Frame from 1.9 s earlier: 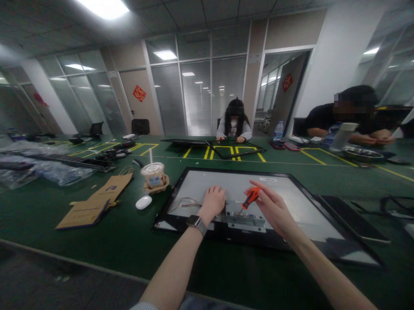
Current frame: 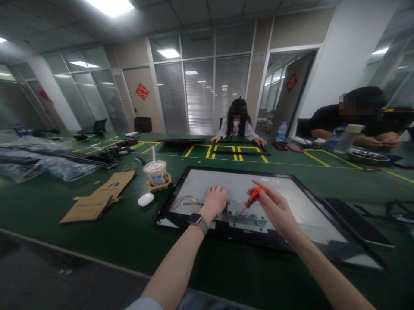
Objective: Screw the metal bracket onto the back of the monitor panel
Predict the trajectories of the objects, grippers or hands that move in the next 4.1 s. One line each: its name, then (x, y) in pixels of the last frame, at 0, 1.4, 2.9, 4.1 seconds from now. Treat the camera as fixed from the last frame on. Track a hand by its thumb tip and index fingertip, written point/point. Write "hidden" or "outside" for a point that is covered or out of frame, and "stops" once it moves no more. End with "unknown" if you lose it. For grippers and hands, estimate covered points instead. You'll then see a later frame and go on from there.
orange and black screwdriver: (250, 201) (250, 201) (252, 202) (268, 198)
right hand: (259, 191)/(251, 184) (258, 193)/(252, 185) (257, 193)/(253, 190) (264, 188)/(267, 181)

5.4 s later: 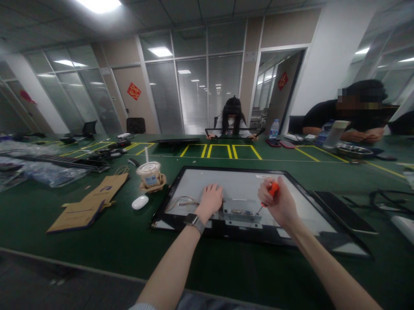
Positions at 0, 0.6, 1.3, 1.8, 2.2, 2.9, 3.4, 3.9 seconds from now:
orange and black screwdriver: (268, 197) (269, 198) (268, 195) (262, 196) stops
right hand: (276, 175)/(268, 189) (281, 172)/(273, 194) (265, 181)/(263, 181) (261, 184)/(258, 179) (267, 185)/(255, 180) (260, 183)/(254, 177) (261, 184)/(256, 178) (265, 186)/(257, 179)

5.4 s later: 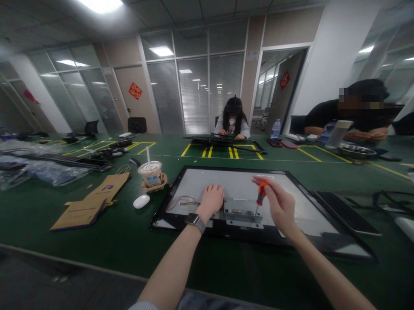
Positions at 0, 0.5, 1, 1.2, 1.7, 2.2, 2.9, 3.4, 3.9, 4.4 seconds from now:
right hand: (265, 186)/(256, 180) (260, 188)/(260, 188) (266, 184)/(263, 187) (272, 182)/(262, 179) (272, 182)/(263, 181) (261, 186)/(263, 186) (262, 186)/(259, 183) (270, 183)/(262, 184) (272, 182)/(263, 184) (277, 184)/(266, 181)

